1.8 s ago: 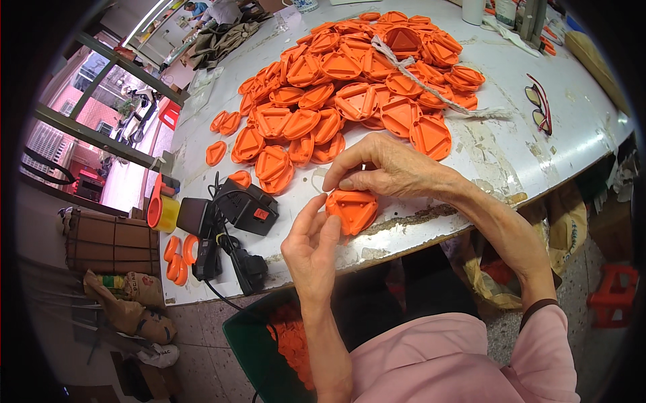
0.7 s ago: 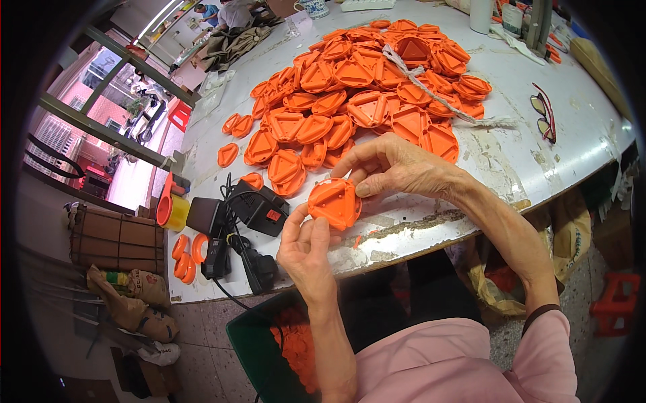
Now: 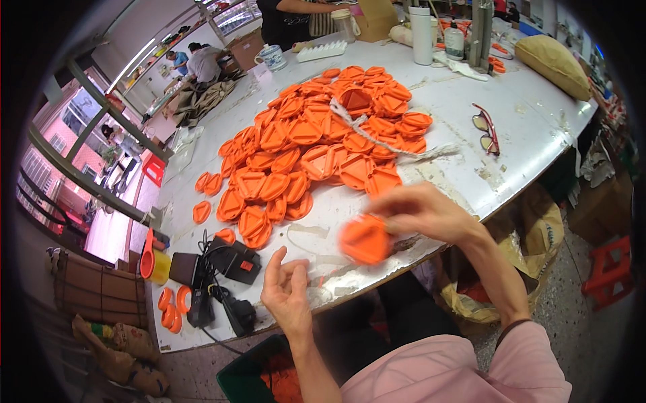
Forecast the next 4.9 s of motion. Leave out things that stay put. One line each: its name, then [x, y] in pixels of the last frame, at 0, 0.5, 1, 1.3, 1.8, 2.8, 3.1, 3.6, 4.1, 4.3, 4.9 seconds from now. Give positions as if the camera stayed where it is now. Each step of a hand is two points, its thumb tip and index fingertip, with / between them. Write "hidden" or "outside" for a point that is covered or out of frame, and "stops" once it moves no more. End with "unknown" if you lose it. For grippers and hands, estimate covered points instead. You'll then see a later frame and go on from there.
orange plastic disc with triangle ridge: [365, 240] [475, 277] hidden hidden hidden hidden hidden hidden hidden hidden hidden
orange plastic disc with triangle ridge: [357, 170] [357, 170] [357, 170] [354, 175] [312, 230] [309, 257] [309, 255] stops
left hand: [301, 267]/[285, 249] [301, 270]/[293, 254] [302, 270]/[294, 257] [307, 270]/[299, 255] [303, 267]/[286, 247] [292, 266]/[287, 250] [288, 267]/[285, 252] [286, 266]/[283, 251] [292, 269]/[285, 251] stops
right hand: [387, 233]/[369, 216] [483, 272]/[478, 266] [417, 267]/[402, 250] [359, 193]/[346, 156] [323, 251]/[299, 219] [327, 249]/[308, 236] [326, 244]/[308, 233] [326, 242]/[312, 234] [323, 240]/[315, 236] [324, 236]/[314, 230] [324, 234]/[313, 226]

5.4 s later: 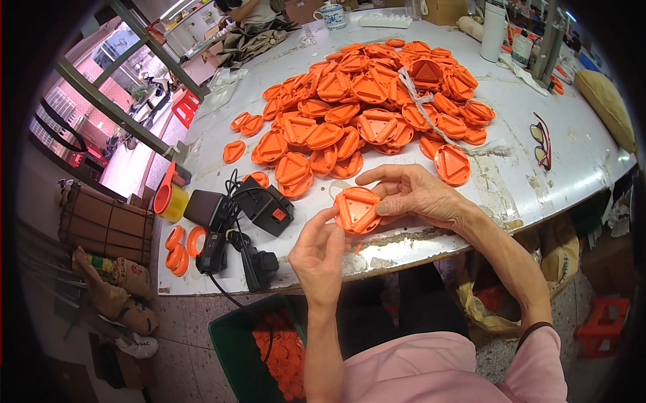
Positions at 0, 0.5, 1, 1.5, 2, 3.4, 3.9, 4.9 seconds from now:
orange plastic disc with triangle ridge: [357, 210] [376, 189] [507, 277] [484, 290] hidden hidden hidden hidden
orange plastic disc with triangle ridge: [378, 125] [378, 125] [378, 125] [378, 125] [378, 125] [378, 125] [375, 128] [342, 209]
left hand: [341, 227]/[334, 209] [349, 234]/[332, 205] [342, 233]/[329, 207] [346, 233]/[332, 209] [352, 236]/[343, 214] [351, 235]/[343, 212] [355, 237]/[345, 213] [328, 224]/[313, 205]
right hand: [379, 211]/[361, 185] [398, 187]/[376, 165] [514, 272]/[506, 259] [485, 283]/[486, 277] [478, 284]/[471, 281] [401, 154]/[397, 135] [382, 147]/[380, 128] [358, 224]/[353, 202]

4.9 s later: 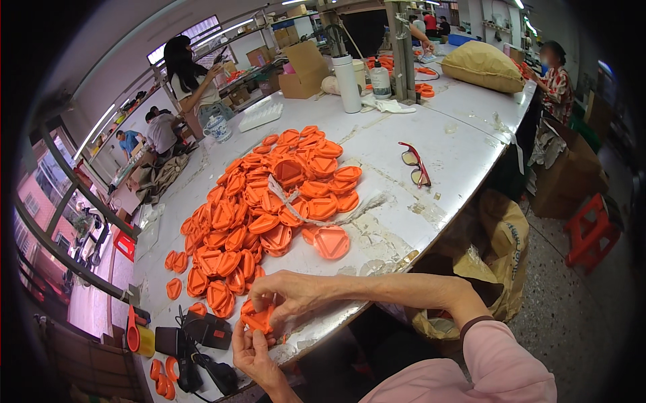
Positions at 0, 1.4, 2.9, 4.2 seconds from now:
orange plastic disc with triangle ridge: [258, 315] [264, 313] [266, 310] [278, 315]
left hand: [256, 329]/[241, 317] [263, 331]/[245, 318] [260, 329]/[248, 316] [275, 327]/[268, 317]
right hand: [275, 321]/[264, 307] [269, 305]/[260, 299] [273, 301]/[263, 297] [276, 302]/[268, 301]

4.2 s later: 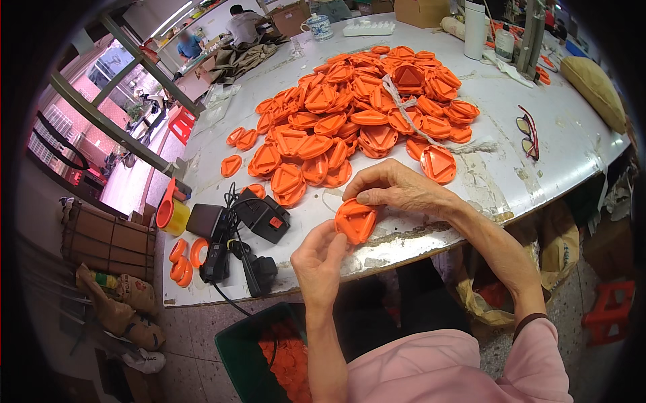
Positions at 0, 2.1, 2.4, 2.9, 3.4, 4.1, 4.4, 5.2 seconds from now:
orange plastic disc with triangle ridge: [355, 221] [347, 219] [345, 220] [339, 227] [307, 345] hidden hidden hidden
left hand: [345, 234]/[339, 220] [328, 229]/[326, 217] [327, 227]/[323, 215] [321, 239]/[320, 225] [302, 353]/[302, 347] [304, 342]/[307, 342] [319, 364]/[319, 365] [334, 330]/[329, 321]
right hand: [360, 205]/[348, 201] [370, 229]/[343, 198] [369, 231]/[342, 199] [375, 233]/[344, 204] [376, 209]/[354, 185] [375, 205]/[359, 188] [373, 205]/[359, 189] [372, 197]/[364, 179]

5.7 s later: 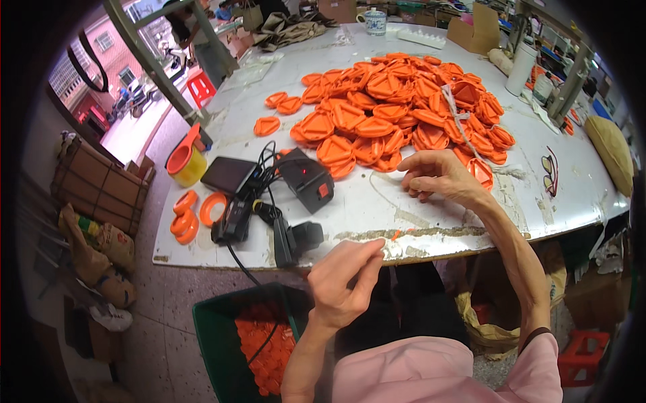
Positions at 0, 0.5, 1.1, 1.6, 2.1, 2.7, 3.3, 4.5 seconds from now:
orange plastic disc with triangle ridge: [335, 152] [336, 154] [394, 169] [396, 182] [391, 191] [385, 187] [384, 189] [380, 191]
left hand: [372, 258]/[377, 242] [386, 217]/[385, 202] [380, 210]/[372, 188] [378, 197]/[359, 176] [378, 201]/[360, 176] [371, 203]/[358, 177] [369, 205]/[356, 179] [364, 204]/[351, 180]
right hand: [412, 183]/[400, 170] [361, 171]/[348, 157] [399, 188]/[402, 170] [399, 206]/[398, 179] [402, 215]/[383, 169] [405, 195]/[384, 164] [408, 201]/[384, 168] [409, 202]/[382, 171]

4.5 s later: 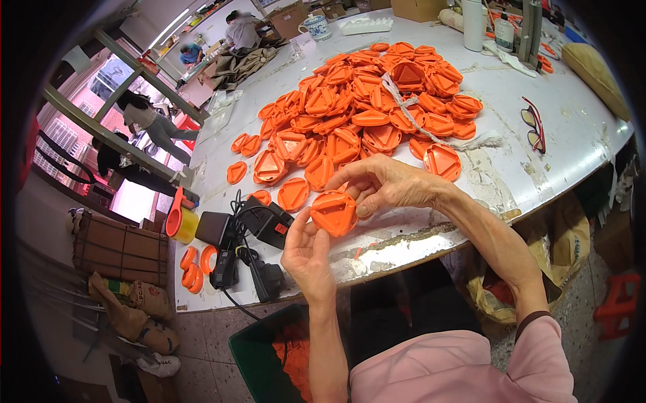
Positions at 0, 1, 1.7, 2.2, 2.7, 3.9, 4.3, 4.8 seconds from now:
orange plastic disc with triangle ridge: [334, 213] [338, 212] [335, 213] [335, 213] [337, 212] [357, 316] [333, 377] hidden
left hand: [324, 228]/[307, 208] [319, 228]/[305, 209] [326, 228]/[306, 208] [328, 230]/[307, 208] [329, 229]/[313, 208] [344, 330]/[335, 316] [331, 383]/[330, 381] [326, 361]/[317, 354]
right hand: [363, 216]/[331, 193] [360, 209]/[339, 193] [361, 213]/[337, 193] [359, 213]/[338, 193] [366, 210]/[340, 195] [361, 192]/[348, 173] [368, 186]/[358, 169] [366, 166]/[354, 151]

